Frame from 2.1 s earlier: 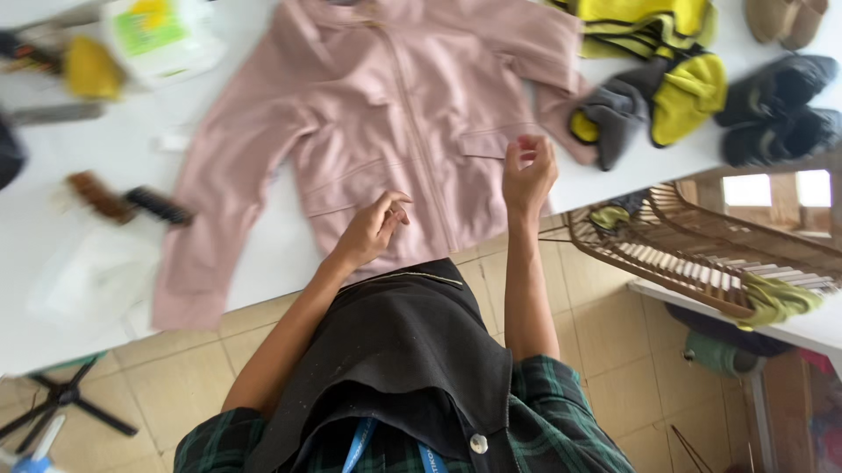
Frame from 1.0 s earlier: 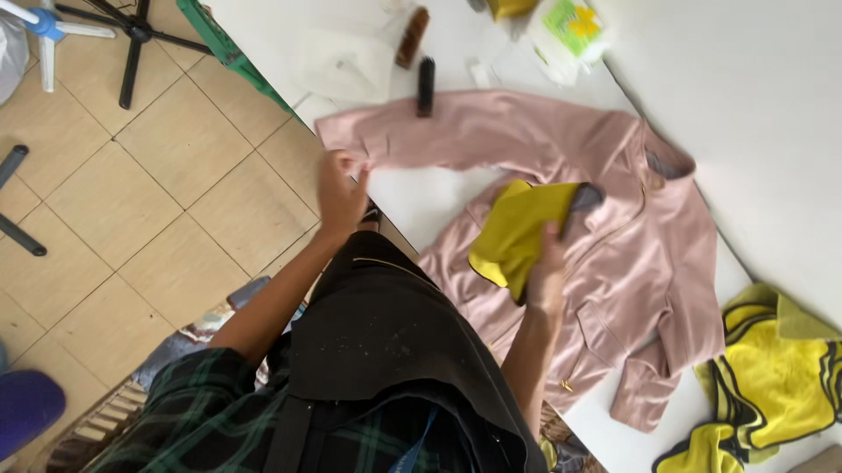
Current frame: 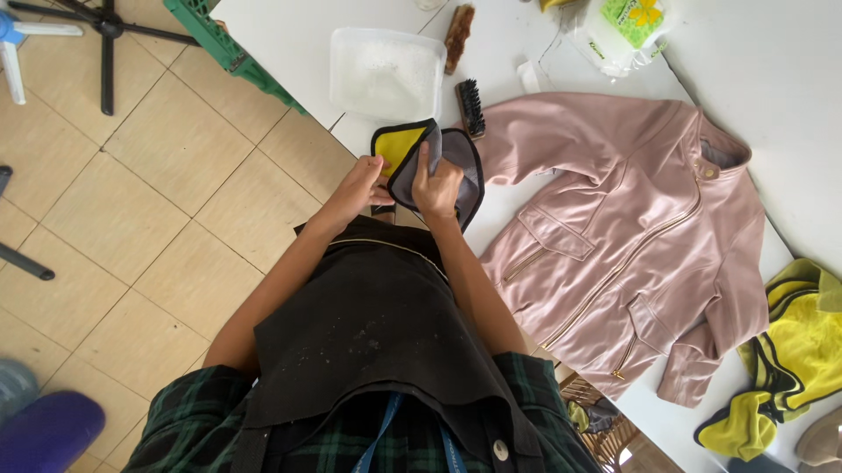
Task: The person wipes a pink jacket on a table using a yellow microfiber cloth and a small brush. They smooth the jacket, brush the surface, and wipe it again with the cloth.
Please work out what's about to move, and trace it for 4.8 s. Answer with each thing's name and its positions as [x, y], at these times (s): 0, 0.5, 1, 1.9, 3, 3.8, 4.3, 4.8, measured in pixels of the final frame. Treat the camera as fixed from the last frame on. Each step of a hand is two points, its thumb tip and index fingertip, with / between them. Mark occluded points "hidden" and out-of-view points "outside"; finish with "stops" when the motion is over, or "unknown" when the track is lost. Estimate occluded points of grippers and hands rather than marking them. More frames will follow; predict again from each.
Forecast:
yellow and grey microfiber cloth: [424, 164] [510, 189] [489, 168] [485, 173] [607, 152] [627, 136] [694, 103] [660, 133]
left hand: [382, 156]/[393, 171] [399, 171]/[399, 171] [393, 168]/[393, 199] [386, 152]/[381, 169] [389, 177]/[375, 168] [567, 173]/[578, 131] [564, 167]/[586, 127] [563, 170]/[578, 131]
right hand: [424, 142]/[421, 182] [547, 210]/[540, 195] [449, 171]/[465, 141] [441, 191]/[454, 153] [546, 177]/[585, 147] [562, 146]/[587, 121] [647, 80]/[671, 65] [592, 131]/[600, 117]

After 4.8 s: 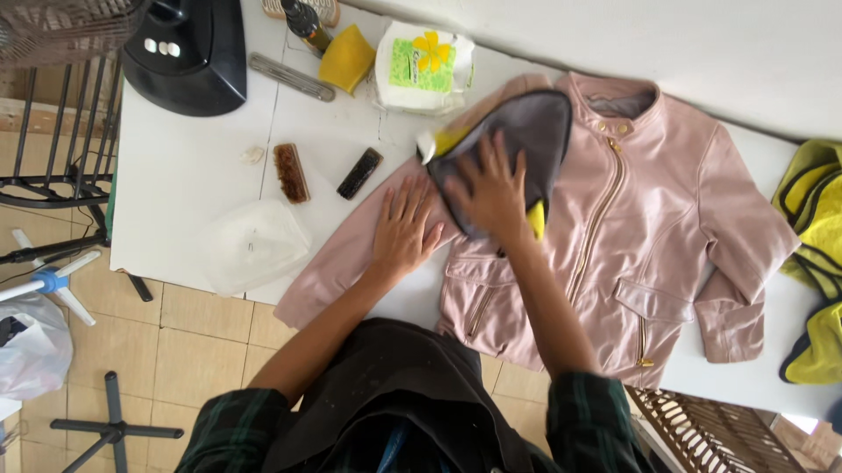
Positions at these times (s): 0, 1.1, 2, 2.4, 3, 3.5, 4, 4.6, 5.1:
pink leather jacket: [585, 230] [585, 230] [585, 230] [585, 230] [585, 230] [585, 230] [570, 243] [575, 237] [582, 234]
yellow and grey microfiber cloth: [507, 158] [552, 147] [491, 207] [497, 201] [503, 140] [480, 186] [370, 277] [358, 316] [431, 289]
left hand: [447, 228]/[437, 188] [432, 222]/[418, 190] [429, 217]/[424, 191] [419, 233]/[418, 203] [406, 254]/[401, 217] [376, 276]/[382, 258] [287, 320]/[281, 300] [344, 330]/[339, 324] [394, 326]/[389, 313]
right hand: [447, 184]/[456, 157] [527, 167]/[529, 156] [447, 240]/[481, 189] [492, 196]/[499, 180] [461, 125]/[477, 84] [450, 201]/[441, 160] [356, 309]/[335, 285] [389, 299]/[373, 292] [477, 286]/[476, 267]

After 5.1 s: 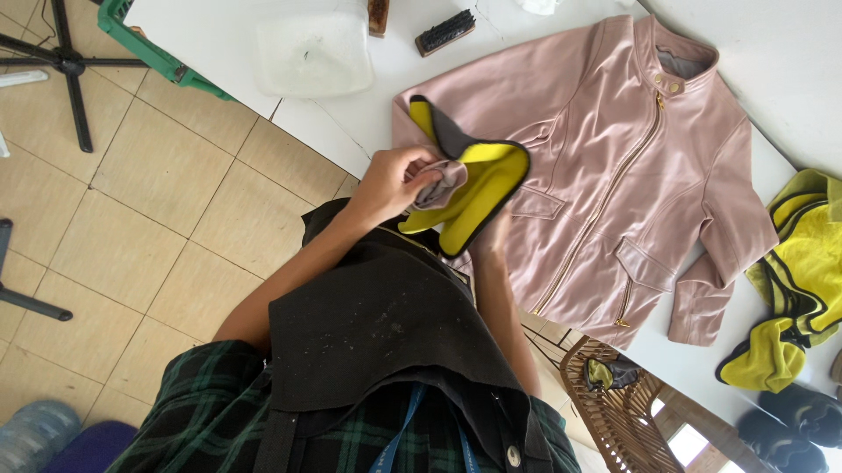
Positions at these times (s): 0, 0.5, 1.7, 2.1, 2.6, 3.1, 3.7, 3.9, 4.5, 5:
pink leather jacket: [612, 184] [613, 177] [621, 178] [643, 192] [610, 194] [611, 197] [611, 194] [600, 194] [618, 191] [602, 199]
yellow and grey microfiber cloth: [471, 177] [508, 160] [503, 157] [655, 262] [706, 315] stops
left hand: [441, 182]/[438, 169] [451, 201]/[447, 180] [453, 187]/[474, 183] [575, 208]/[595, 211] [696, 411]/[692, 414] [615, 224]/[613, 199] [624, 87]/[615, 79] [631, 146]/[676, 100] [597, 213]/[647, 126] [630, 183]/[654, 113]
right hand: [513, 191]/[516, 175] [440, 186]/[458, 196] [497, 180]/[522, 184] [718, 333]/[734, 333] [695, 299]/[665, 272] [618, 295]/[609, 274] [633, 296]/[630, 296] [615, 299]/[626, 292] [672, 325]/[673, 309] [628, 342]/[627, 332]

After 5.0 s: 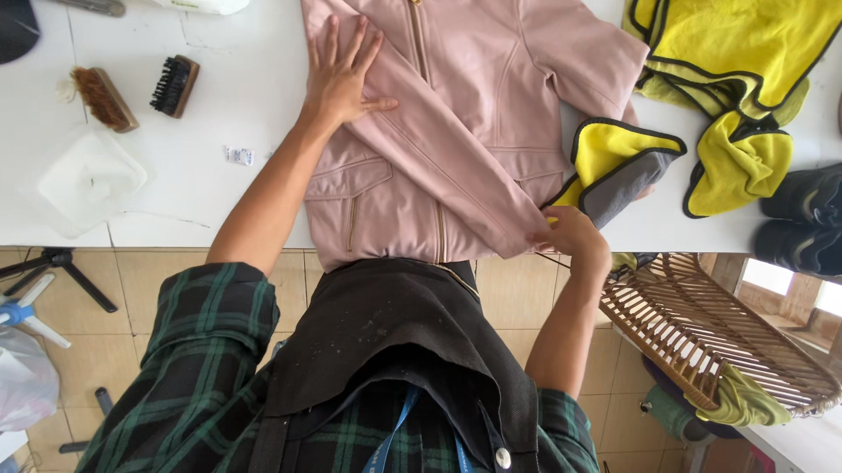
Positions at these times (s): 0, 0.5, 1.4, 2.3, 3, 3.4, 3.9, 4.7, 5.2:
small black-bristled brush: [175, 85] [175, 85] [175, 85] [175, 85] [175, 85] [175, 85] [175, 85] [189, 118] [106, 182]
left hand: [409, 109]/[388, 26] [436, 205]/[433, 108] [538, 233]/[537, 222] [512, 224]/[535, 213] [545, 248]/[568, 219] [525, 254]/[551, 201] [364, 173]/[344, 136] [155, 226]/[152, 203] [169, 226]/[175, 192]
right hand: [532, 246]/[536, 234] [462, 205]/[475, 170] [522, 244]/[542, 220] [527, 232]/[529, 222] [548, 225]/[556, 224] [525, 209]/[521, 210] [409, 169]/[412, 166] [165, 146]/[161, 109] [81, 209]/[71, 179]

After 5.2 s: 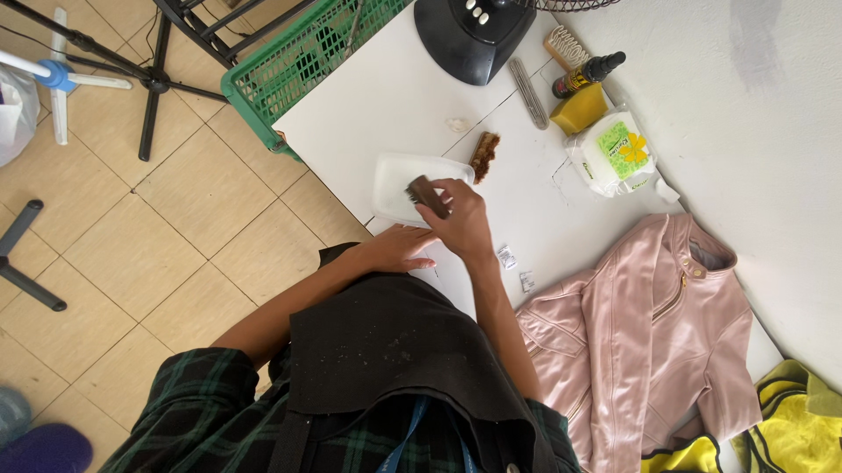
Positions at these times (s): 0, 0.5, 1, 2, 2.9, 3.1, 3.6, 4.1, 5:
small black-bristled brush: [429, 197] [416, 187] [427, 182] [511, 246] [618, 339] [589, 316] [600, 387] [620, 422] outside
left hand: [447, 270]/[454, 239] [445, 268]/[444, 245] [445, 267]/[452, 241] [476, 293]/[489, 290] [594, 301]/[673, 248] [595, 306]/[673, 250] [598, 305]/[673, 253] [603, 407]/[659, 388] [597, 410]/[654, 386]
right hand: [417, 212]/[434, 190] [407, 201]/[423, 181] [420, 199]/[435, 181] [546, 256]/[543, 234] [648, 343]/[670, 347] [612, 321]/[628, 321] [624, 391]/[636, 399] [643, 432]/[658, 441] outside

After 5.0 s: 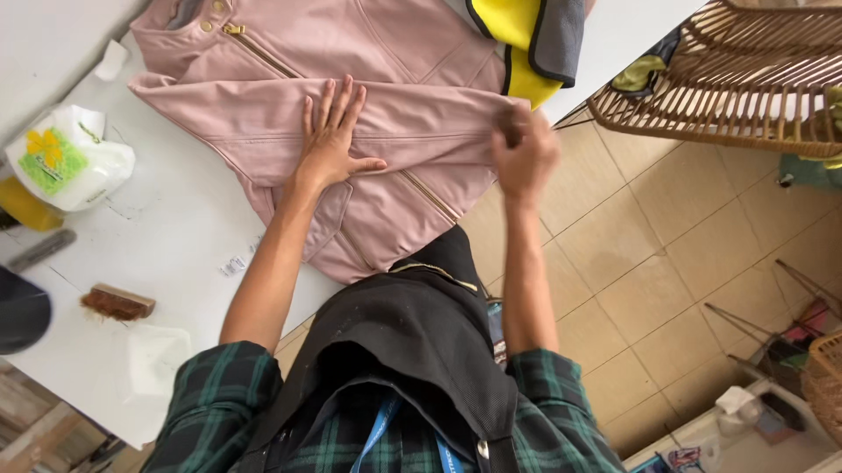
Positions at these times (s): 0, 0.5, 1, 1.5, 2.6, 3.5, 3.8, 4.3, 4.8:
small black-bristled brush: [510, 126] [334, 168] [140, 392] [103, 401] [469, 146] [477, 144] [487, 148] [534, 100] [533, 107]
left hand: [393, 176]/[369, 87] [314, 222]/[286, 184] [216, 332]/[192, 324] [224, 332]/[207, 323] [273, 197]/[193, 131] [348, 176]/[332, 124] [348, 178]/[305, 103] [401, 170]/[369, 81] [401, 174]/[358, 78]
right hand: [496, 132]/[514, 107] [323, 174]/[339, 131] [159, 393]/[127, 396] [122, 405]/[88, 399] [458, 154]/[475, 137] [479, 157]/[460, 133] [494, 158]/[482, 126] [519, 103]/[543, 83] [527, 116]/[537, 96]

